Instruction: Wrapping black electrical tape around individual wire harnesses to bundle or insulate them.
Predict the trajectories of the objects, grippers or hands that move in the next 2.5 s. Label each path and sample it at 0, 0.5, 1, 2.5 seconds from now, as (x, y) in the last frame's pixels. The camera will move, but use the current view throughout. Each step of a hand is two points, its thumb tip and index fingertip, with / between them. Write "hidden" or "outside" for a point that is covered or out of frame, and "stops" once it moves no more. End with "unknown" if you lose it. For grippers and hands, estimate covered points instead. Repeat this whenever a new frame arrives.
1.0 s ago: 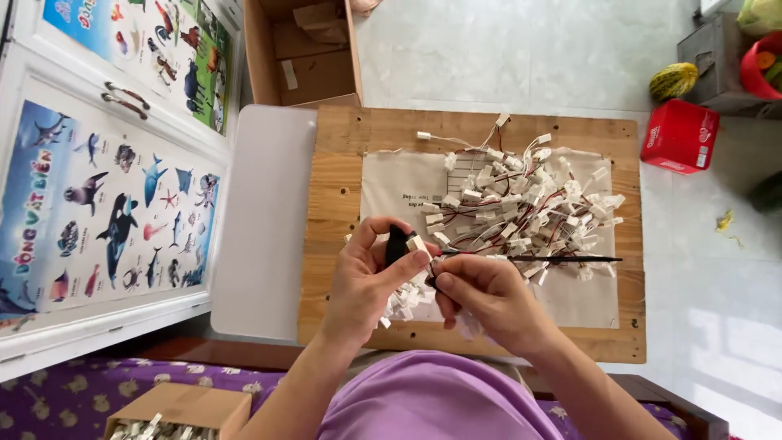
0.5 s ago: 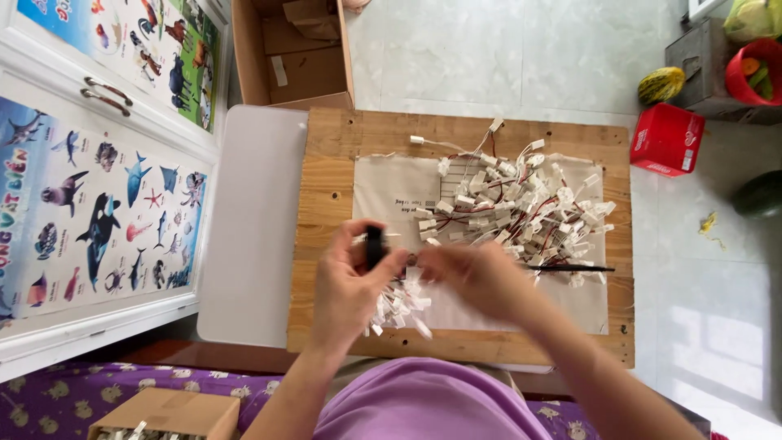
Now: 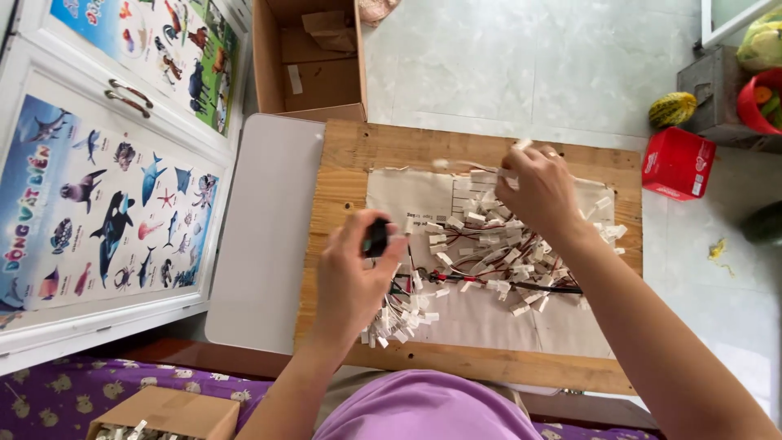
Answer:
black electrical tape roll: (376, 237) (428, 231) (393, 257) (463, 274)
wire harness with white connectors: (486, 167) (493, 254) (448, 269) (505, 276)
left hand: (406, 237)/(384, 219) (449, 242)/(442, 219) (410, 265)/(402, 247) (447, 259)/(407, 211)
right hand: (500, 181)/(506, 170) (471, 262)/(471, 242) (451, 271)/(454, 266) (481, 292)/(475, 276)

